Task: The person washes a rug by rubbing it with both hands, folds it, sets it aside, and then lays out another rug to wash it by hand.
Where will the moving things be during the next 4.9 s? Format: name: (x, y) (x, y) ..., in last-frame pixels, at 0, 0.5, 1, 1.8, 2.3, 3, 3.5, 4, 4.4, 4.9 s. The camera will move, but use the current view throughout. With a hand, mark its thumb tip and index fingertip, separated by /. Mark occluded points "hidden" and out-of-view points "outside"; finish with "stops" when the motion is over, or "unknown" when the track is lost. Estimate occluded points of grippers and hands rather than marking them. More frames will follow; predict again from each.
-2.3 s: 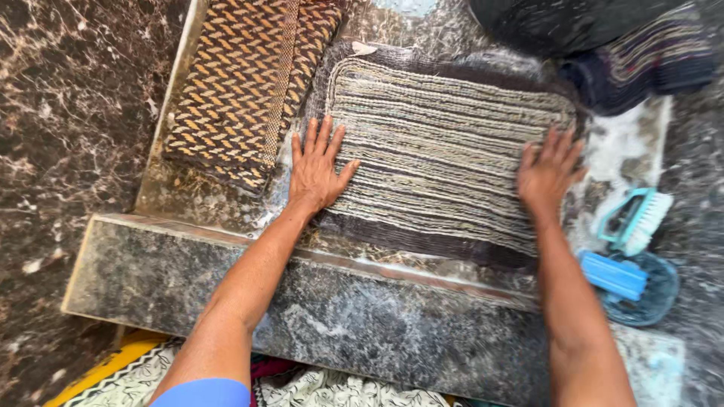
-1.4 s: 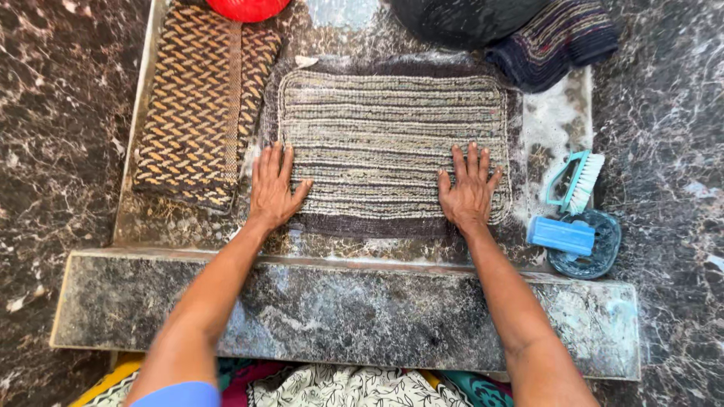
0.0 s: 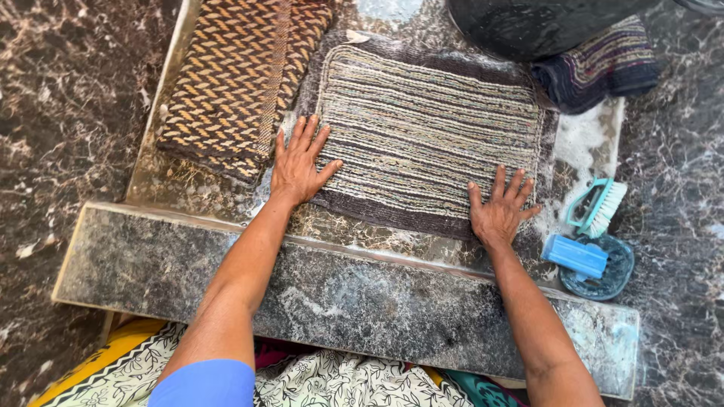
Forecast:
right hand: (470, 185)/(502, 166) (466, 185)/(496, 173) (465, 182)/(493, 170) (466, 180)/(493, 168) (362, 194)/(382, 162) (448, 171)/(480, 159) (453, 145)/(482, 119) (455, 193)/(480, 167) (475, 188)/(507, 182) (468, 185)/(496, 171)

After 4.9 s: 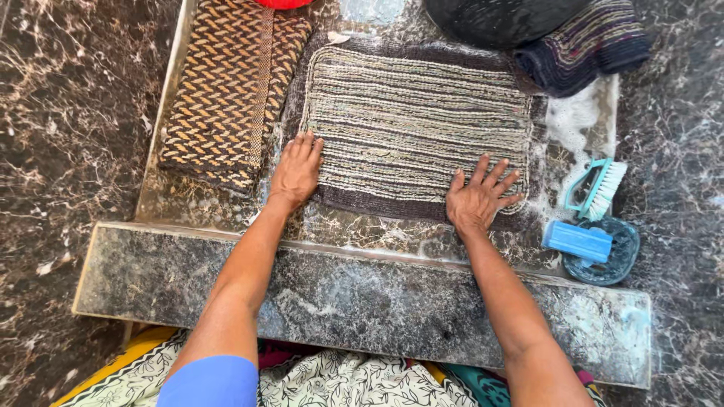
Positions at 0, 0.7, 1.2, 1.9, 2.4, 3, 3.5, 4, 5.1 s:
left hand: (323, 160)/(321, 140) (340, 170)/(321, 139) (336, 178)/(329, 145) (335, 176)/(329, 143) (336, 176)/(331, 143) (336, 171)/(311, 132) (336, 170)/(312, 131) (332, 164)/(309, 127) (329, 156)/(308, 118)
right hand: (461, 172)/(489, 155) (462, 172)/(489, 155) (465, 172)/(492, 155) (464, 172)/(491, 156) (464, 170)/(491, 156) (463, 168)/(491, 154) (462, 170)/(490, 156) (373, 196)/(382, 164) (482, 172)/(512, 163)

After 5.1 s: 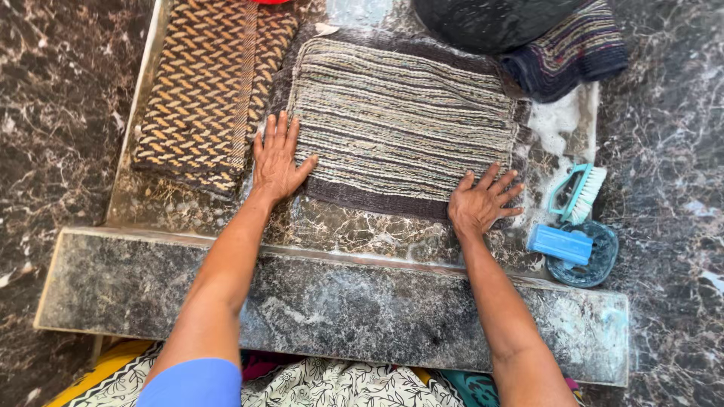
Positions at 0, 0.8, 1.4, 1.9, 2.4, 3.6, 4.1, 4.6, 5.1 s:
left hand: (318, 156)/(295, 117) (364, 163)/(347, 132) (338, 184)/(324, 146) (330, 175)/(322, 143) (329, 175)/(319, 143) (325, 173)/(306, 138) (423, 201)/(423, 167) (306, 168)/(283, 138) (312, 190)/(298, 153)
right hand: (470, 172)/(499, 163) (471, 170)/(498, 161) (471, 181)/(502, 175) (352, 170)/(355, 150) (424, 126)/(423, 116) (433, 183)/(453, 163) (435, 182)/(453, 160) (434, 181)/(453, 159) (401, 174)/(424, 153)

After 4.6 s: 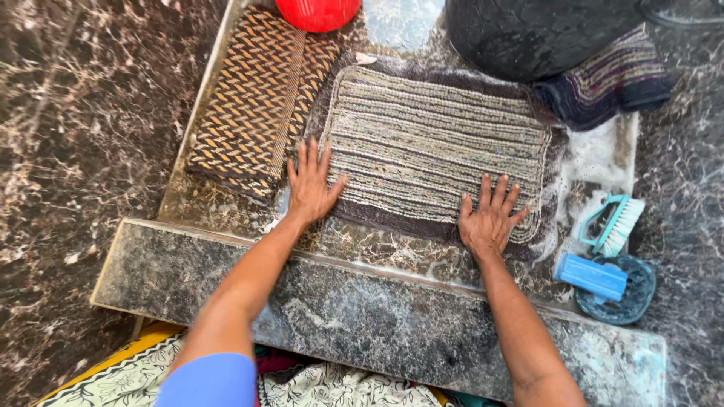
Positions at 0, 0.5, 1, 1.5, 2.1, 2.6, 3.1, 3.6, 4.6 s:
beige striped rug with dark brown border: (434, 153) (434, 153) (434, 153) (434, 153) (428, 152) (441, 176) stops
left hand: (343, 174)/(324, 144) (347, 195)/(337, 160) (350, 188)/(338, 153) (346, 185)/(334, 150) (344, 182)/(325, 146) (345, 185)/(336, 149) (344, 185)/(333, 150) (345, 182)/(335, 146) (457, 186)/(448, 149)
right hand: (467, 195)/(488, 175) (434, 186)/(458, 167) (430, 191)/(452, 159) (401, 159)/(422, 139) (482, 149)/(508, 131) (504, 164)/(540, 158) (328, 127)/(340, 101) (555, 167)/(591, 163) (473, 194)/(499, 176)

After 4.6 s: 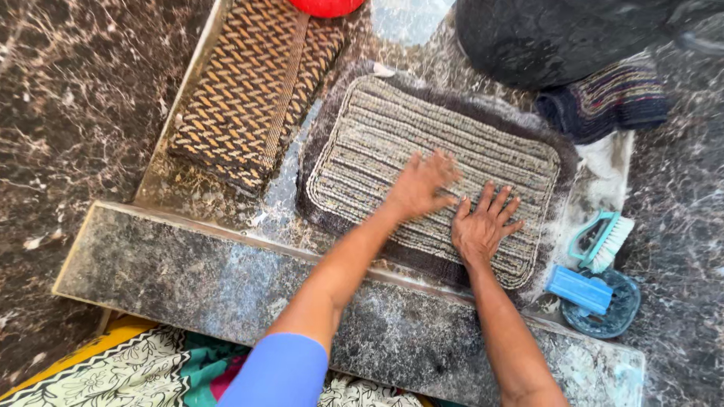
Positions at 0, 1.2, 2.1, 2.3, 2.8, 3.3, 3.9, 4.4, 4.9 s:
beige striped rug with dark brown border: (432, 179) (432, 179) (432, 179) (432, 179) (432, 179) (432, 179) (429, 179) (428, 184) (470, 229)
left hand: (450, 190)/(444, 152) (377, 94)/(354, 67) (347, 188)/(335, 153) (347, 189)/(334, 154) (344, 179)/(334, 147) (344, 179)/(336, 148) (328, 203)/(319, 176) (304, 193)/(303, 184) (260, 140)/(265, 130)
right hand: (466, 199)/(492, 183) (468, 198)/(493, 182) (466, 196)/(491, 179) (465, 191)/(490, 174) (354, 184)/(376, 156) (494, 224)/(523, 209) (483, 241)/(521, 229) (521, 243)/(516, 251) (699, 244)/(690, 245)

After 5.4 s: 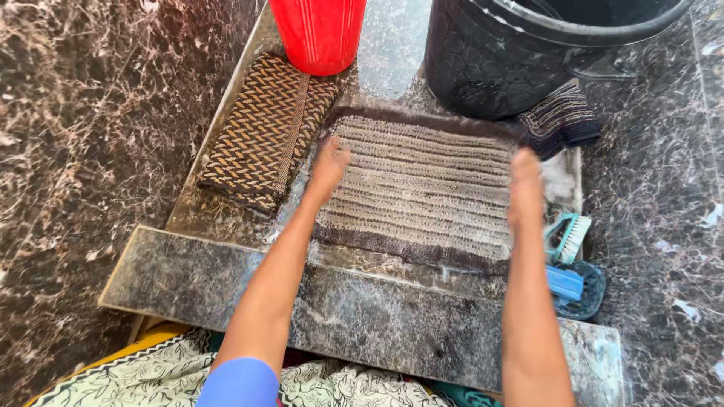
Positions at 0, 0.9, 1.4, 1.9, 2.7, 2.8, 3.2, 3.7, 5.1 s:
left hand: (349, 150)/(337, 135) (346, 196)/(343, 172) (344, 193)/(333, 167) (344, 193)/(334, 168) (374, 174)/(358, 156) (354, 164)/(337, 144) (420, 189)/(407, 165) (361, 154)/(344, 132) (386, 188)/(366, 161)
right hand: (523, 156)/(521, 153) (490, 190)/(498, 179) (369, 171)/(381, 152) (464, 196)/(490, 189) (456, 198)/(482, 189) stops

